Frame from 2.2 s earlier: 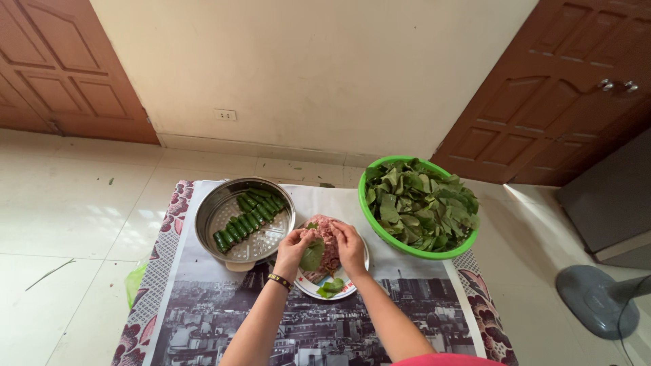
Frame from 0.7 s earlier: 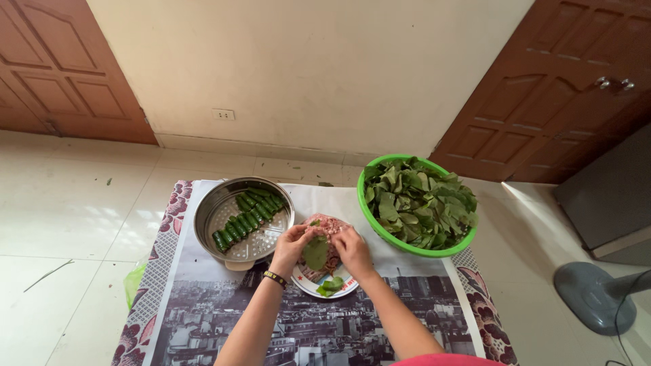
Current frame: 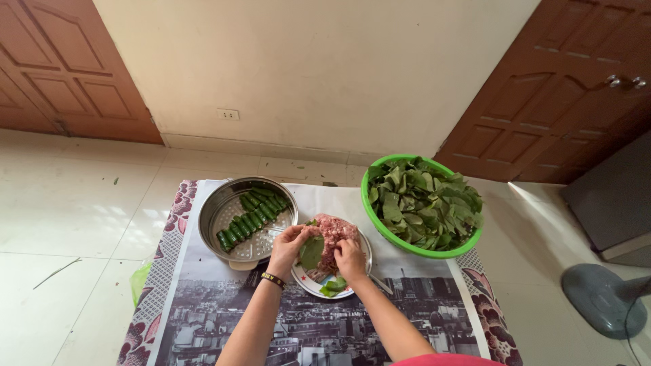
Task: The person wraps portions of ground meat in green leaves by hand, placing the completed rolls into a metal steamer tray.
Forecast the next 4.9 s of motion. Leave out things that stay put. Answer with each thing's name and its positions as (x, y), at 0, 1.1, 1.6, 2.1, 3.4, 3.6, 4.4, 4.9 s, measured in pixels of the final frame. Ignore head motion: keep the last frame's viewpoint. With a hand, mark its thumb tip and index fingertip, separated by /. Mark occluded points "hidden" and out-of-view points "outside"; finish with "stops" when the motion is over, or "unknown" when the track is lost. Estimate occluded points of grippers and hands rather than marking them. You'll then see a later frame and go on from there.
green leaf meat roll: (312, 249) (326, 255) (326, 251) (325, 252) (333, 219) stops
left hand: (306, 230)/(310, 228) (322, 236)/(326, 231) (321, 236)/(324, 228) (323, 236)/(326, 227) (319, 226)/(326, 223) (331, 232)/(328, 221) (330, 227)/(328, 224) (332, 224)/(333, 220)
right hand: (336, 248)/(338, 245) (332, 241)/(328, 230) (339, 232)/(338, 226) (338, 232)/(335, 228) (337, 231)/(333, 224) (336, 227)/(333, 225) (340, 228)/(336, 225) (339, 228)/(340, 220)

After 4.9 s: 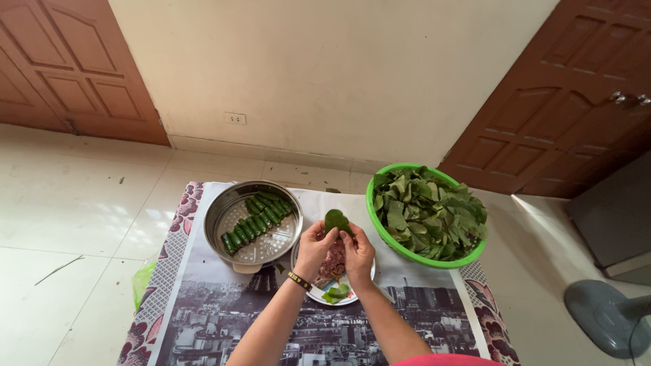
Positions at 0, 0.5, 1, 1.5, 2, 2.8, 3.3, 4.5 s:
green leaf meat roll: (337, 222) (332, 225) (337, 224) (336, 224) (336, 225) (335, 227) (332, 232) (300, 229)
left hand: (336, 230)/(338, 226) (334, 233)/(337, 227) (335, 233)/(332, 232) (335, 233)/(332, 230) (334, 234)/(332, 229) (331, 234)/(333, 232) (334, 236)/(334, 233) (293, 226)/(295, 224)
right hand: (343, 234)/(344, 226) (343, 235)/(342, 224) (342, 235)/(341, 230) (342, 233)/(340, 233) (343, 232)/(339, 235) (340, 235)/(341, 233) (340, 236)/(339, 231) (308, 248)/(307, 233)

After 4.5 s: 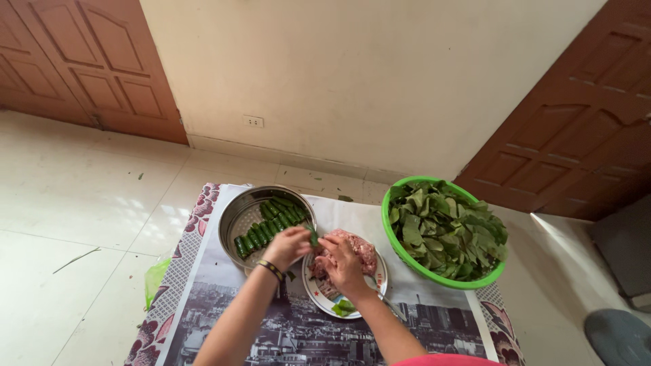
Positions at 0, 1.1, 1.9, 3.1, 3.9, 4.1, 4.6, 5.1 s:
green leaf meat roll: (312, 237) hidden hidden (262, 212) stops
small green leaf: hidden hidden hidden (375, 282) (364, 271) (373, 270) (369, 273) (333, 254)
large green leaf: hidden hidden hidden hidden (472, 225) (456, 231) (391, 255) (369, 251)
left hand: (305, 233)/(307, 230) (258, 206)/(252, 205) (263, 211)/(260, 209) (367, 275)/(369, 262) (357, 265)/(368, 259) (369, 266)/(380, 265) (378, 261)/(380, 264) (341, 256)/(337, 258)
right hand: (321, 257)/(321, 242) (338, 252)/(337, 242) (420, 241)/(419, 229) (385, 276)/(383, 274) (482, 221)/(478, 219) (465, 230)/(463, 232) (405, 252)/(396, 248) (386, 250)/(380, 252)

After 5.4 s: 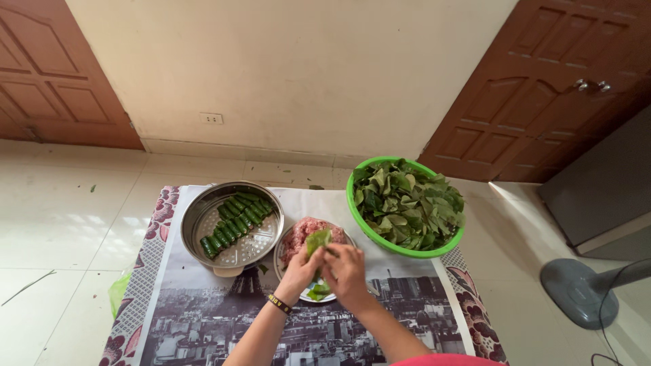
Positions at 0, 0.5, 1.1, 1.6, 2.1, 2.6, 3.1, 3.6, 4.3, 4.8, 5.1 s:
large green leaf: (317, 243) (326, 245) (314, 253) (312, 250) (317, 257) (315, 260) (315, 258) (316, 256) (307, 256) (287, 260) (290, 260)
metal spoon: (355, 276) (355, 276) (355, 276) (355, 276) (355, 276) (355, 276) (355, 276) (355, 276) (349, 270) (344, 264) (340, 262)
left hand: (320, 251)/(324, 253) (317, 249)/(326, 246) (306, 239)/(320, 249) (311, 245)/(316, 247) (310, 249)/(318, 245) (310, 249)/(315, 246) (312, 247)/(315, 246) (315, 247)/(315, 238) (303, 249)/(303, 247) (283, 257)/(282, 257) (286, 256)/(285, 258)
right hand: (319, 264)/(320, 252) (329, 248)/(326, 242) (325, 260)/(321, 237) (325, 248)/(326, 243) (328, 251)/(322, 248) (387, 232)/(389, 228) (383, 234)/(384, 237) (363, 235)/(361, 233) (317, 243)/(316, 244) (351, 276)/(350, 261) (348, 273)/(342, 260)

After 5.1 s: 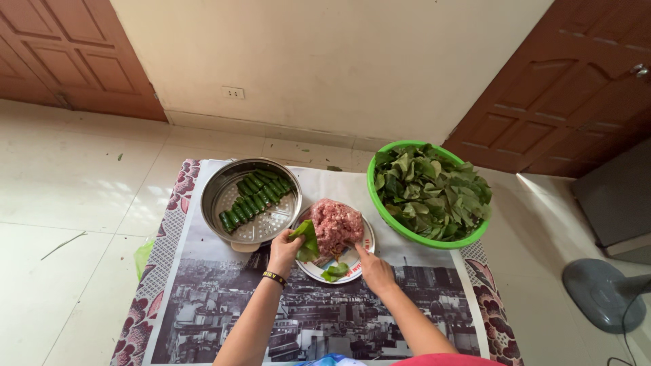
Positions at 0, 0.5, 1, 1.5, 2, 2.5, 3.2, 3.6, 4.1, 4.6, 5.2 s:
large green leaf: (306, 240) (306, 238) (311, 242) (329, 255) (330, 258) (321, 238) (315, 240) (322, 247) (324, 249) (322, 246) (314, 241)
metal spoon: (356, 245) (356, 241) (372, 260) stops
left hand: (302, 235)/(301, 237) (302, 234)/(301, 235) (308, 238)/(306, 239) (327, 246)/(331, 238) (334, 244)/(337, 243) (318, 227)/(324, 223) (312, 230)/(316, 225) (320, 237)/(325, 231) (326, 238)/(328, 233) (322, 231)/(325, 230) (313, 228)/(316, 226)
right hand: (363, 257)/(358, 243) (363, 256)/(358, 244) (329, 257)/(336, 250) (336, 235)/(332, 231) (335, 244)/(330, 229) (344, 238)/(343, 236) (341, 252)/(342, 247) (339, 236)/(335, 233) (332, 240)/(332, 234) (333, 236)/(331, 230) (334, 231)/(332, 224)

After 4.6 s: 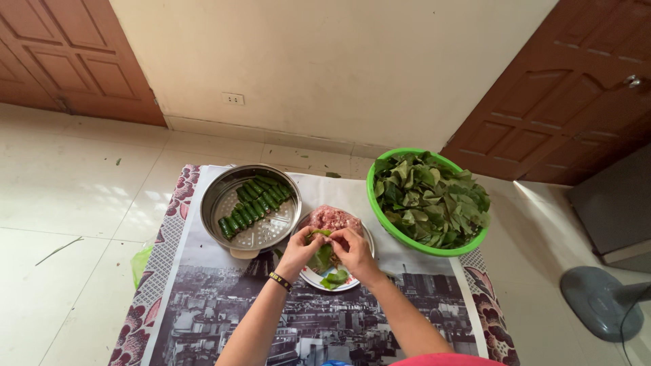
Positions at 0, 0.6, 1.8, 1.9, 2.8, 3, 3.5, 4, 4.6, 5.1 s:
large green leaf: (322, 252) (315, 246) (324, 255) (324, 256) (292, 236) (291, 236) (293, 236) (307, 244) (319, 256) (317, 252)
left hand: (323, 237)/(325, 236) (313, 234)/(316, 232) (320, 249)/(327, 238) (322, 250)/(326, 238) (288, 227)/(289, 221) (286, 228)/(288, 223) (288, 227)/(290, 222) (303, 235)/(304, 230) (317, 239)/(321, 235) (318, 241)/(321, 232)
right hand: (333, 242)/(332, 236) (334, 237)/(332, 230) (338, 237)/(333, 227) (332, 242)/(327, 231) (311, 258)/(306, 253) (306, 259)/(297, 253) (339, 234)/(339, 231) (340, 229)/(338, 225) (321, 242)/(319, 236) (324, 245)/(324, 236)

